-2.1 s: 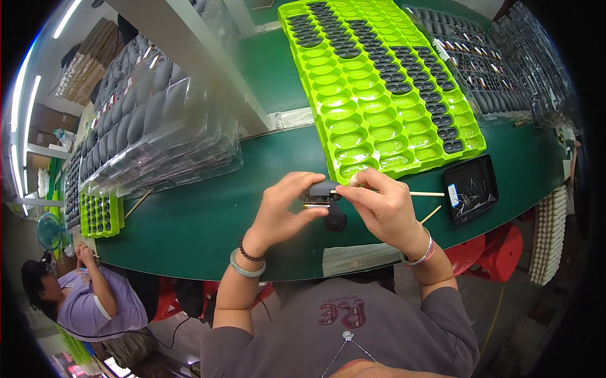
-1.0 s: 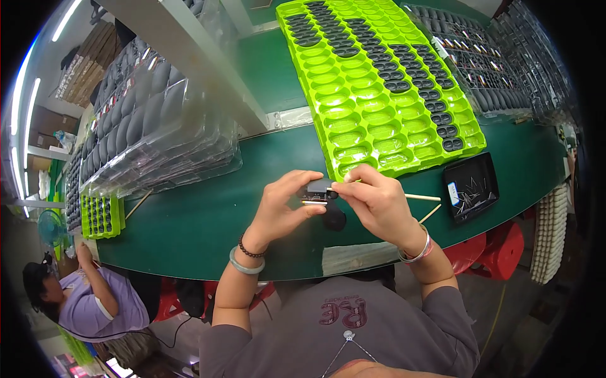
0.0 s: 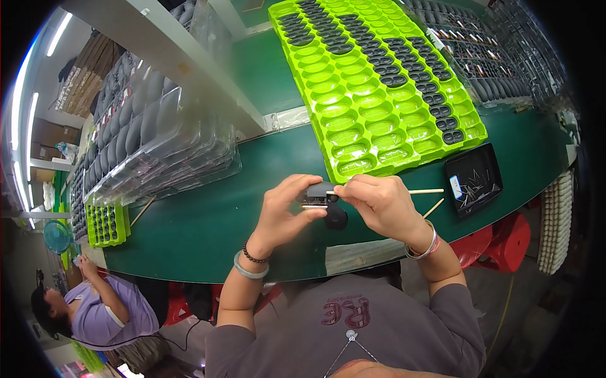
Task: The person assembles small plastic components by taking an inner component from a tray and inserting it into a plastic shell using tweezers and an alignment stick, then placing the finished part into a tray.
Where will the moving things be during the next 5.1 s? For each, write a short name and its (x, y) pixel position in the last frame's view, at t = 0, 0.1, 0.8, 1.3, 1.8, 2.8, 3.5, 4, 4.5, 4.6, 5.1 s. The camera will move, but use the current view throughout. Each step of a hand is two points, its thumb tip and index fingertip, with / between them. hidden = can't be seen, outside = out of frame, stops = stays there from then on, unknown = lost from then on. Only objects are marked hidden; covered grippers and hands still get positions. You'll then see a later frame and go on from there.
thin wooden stick: (386, 192) (385, 193) (387, 195) (390, 196) (350, 185) (359, 184) (376, 188) (389, 191) (390, 192) stops
assembled dark gray case with lid: (318, 195) (319, 195) (318, 192) (321, 195) (320, 195) (331, 175) (295, 186) hidden hidden hidden hidden
left hand: (326, 213)/(319, 179) (326, 213)/(319, 179) (323, 213)/(318, 176) (328, 212)/(321, 179) (322, 213)/(320, 174) (328, 186)/(329, 171) (297, 196)/(288, 170) (83, 143)/(80, 145) (102, 131)/(98, 137) (101, 115)/(98, 123) (199, 46)/(186, 42)
right hand: (351, 198)/(340, 192) (349, 198)/(340, 193) (354, 195)/(346, 186) (350, 196)/(345, 191) (338, 206)/(328, 180) (344, 200)/(334, 160) (368, 171)/(357, 169) (406, 145)/(397, 169) (409, 144)/(401, 169) (406, 146)/(399, 171) (413, 149)/(401, 171)

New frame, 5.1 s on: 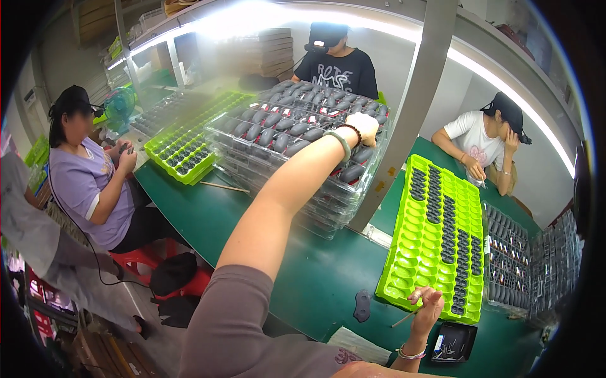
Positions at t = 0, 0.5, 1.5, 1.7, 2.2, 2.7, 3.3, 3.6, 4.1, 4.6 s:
thin wooden stick: (410, 315) (406, 315) (420, 313) (419, 308) (426, 311) (422, 313) (427, 313) (417, 304) (407, 324) (397, 324)
black inner component with battery: hidden (331, 117) (410, 291) (406, 289) (416, 290) (410, 288) (422, 280) (412, 271) (380, 306) hidden
dark gray oval plastic shell: (457, 311) (457, 311) (457, 311) (457, 311) (457, 311) (450, 291) (457, 292) (413, 255) (372, 276) (375, 293)
left hand: (372, 146)/(366, 133) (345, 103)/(343, 111) (421, 251)/(427, 243) (438, 265)/(440, 260) (443, 314)/(448, 306) (448, 294)/(449, 291) (456, 295)/(458, 290) (408, 255)/(410, 252) (369, 262)/(374, 261) (375, 279)/(380, 277)
right hand: (442, 292)/(423, 305) (434, 292)/(414, 306) (430, 295)/(413, 281) (430, 288)/(412, 278) (440, 291)/(426, 275) (438, 290)/(408, 285) (444, 285)/(420, 279) (430, 274)/(413, 281) (384, 311)/(393, 314) (381, 312)/(383, 303)

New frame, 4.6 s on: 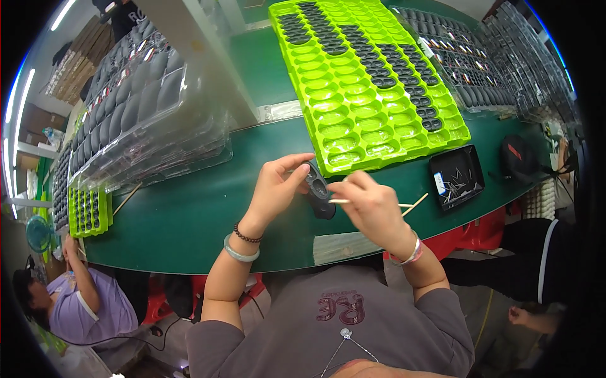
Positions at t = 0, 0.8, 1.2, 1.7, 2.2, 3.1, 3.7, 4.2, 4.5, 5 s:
thin wooden stick: (371, 203) (358, 200) (377, 198) (363, 190) (365, 187) (365, 205) (363, 207) (364, 203) (371, 197) (390, 208)
dark gray oval plastic shell: (317, 183) (305, 173) (320, 191) (322, 194) (316, 196) (320, 195) (319, 194) (320, 194) (320, 194) (309, 179)
left hand: (307, 166)/(314, 156) (298, 175)/(299, 151) (314, 196)/(324, 174) (319, 204)/(328, 182) (307, 193)/(323, 183) (310, 191)/(328, 181) (308, 192)/(327, 182) (311, 192)/(327, 180) (313, 192)/(328, 179) (304, 174)/(314, 161)
right hand: (342, 200)/(336, 188) (323, 198)/(322, 190) (347, 172)/(343, 168) (333, 175)/(328, 176) (335, 186)/(333, 177) (329, 203)/(328, 195) (328, 200)/(329, 192) (330, 203)/(330, 194) (338, 206)/(335, 193) (362, 206)/(365, 196)

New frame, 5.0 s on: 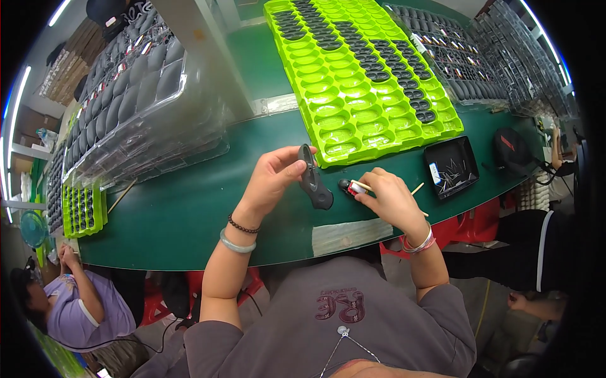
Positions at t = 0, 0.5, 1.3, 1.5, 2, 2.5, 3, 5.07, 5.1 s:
thin wooden stick: (388, 198) (383, 186) (354, 177) (355, 177) (356, 179) (356, 179) (357, 180) (437, 160) (436, 159)
black inner component with battery: (351, 188) (351, 164) (312, 163) (312, 164) (313, 167) (314, 167) (316, 174) (302, 172) (301, 172)
right hand: (360, 196)/(363, 186) (364, 167)/(360, 162) (326, 165)/(310, 159) (326, 168)/(311, 163) (326, 170)/(312, 164) (325, 173)/(313, 164) (325, 177)/(311, 171) (431, 163)/(434, 163) (430, 162)/(433, 163)

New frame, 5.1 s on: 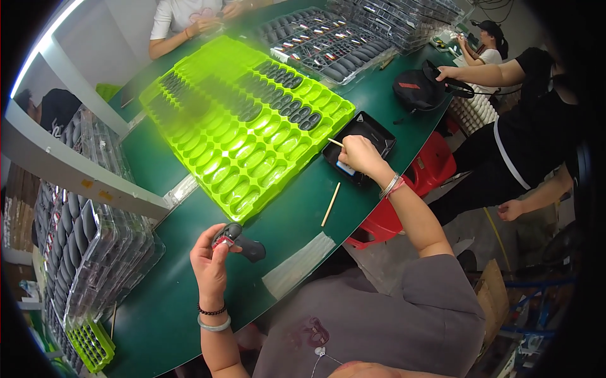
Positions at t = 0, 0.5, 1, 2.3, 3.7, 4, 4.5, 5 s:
thin wooden stick: (348, 148) (321, 164) (269, 194) (259, 209) (282, 201) (285, 196) (274, 210) (275, 209)
black inner component with battery: (226, 238) (225, 236) (229, 238) (223, 240) (215, 249) (224, 246) (228, 248) (230, 247)
dark gray oval plastic shell: (222, 232) (220, 231) (224, 231) (219, 233) (210, 242) (220, 238) (225, 241) (226, 239)
small metal hinge pin: hidden hidden (231, 220) (226, 226) hidden hidden (235, 233) (237, 233)
left hand: (223, 241)/(223, 224) (223, 240)/(221, 222) (238, 244)/(218, 224) (233, 246)/(213, 224) (221, 254)/(209, 236) (232, 250)/(218, 231) (237, 258)/(220, 234) (239, 256)/(221, 233)
right hand: (344, 155)/(348, 154) (270, 182)/(262, 174) (238, 212)/(233, 210) (234, 221)/(231, 217) (237, 224)/(227, 221) (243, 222)/(234, 222) (250, 229)/(239, 228) (252, 230)/(240, 227)

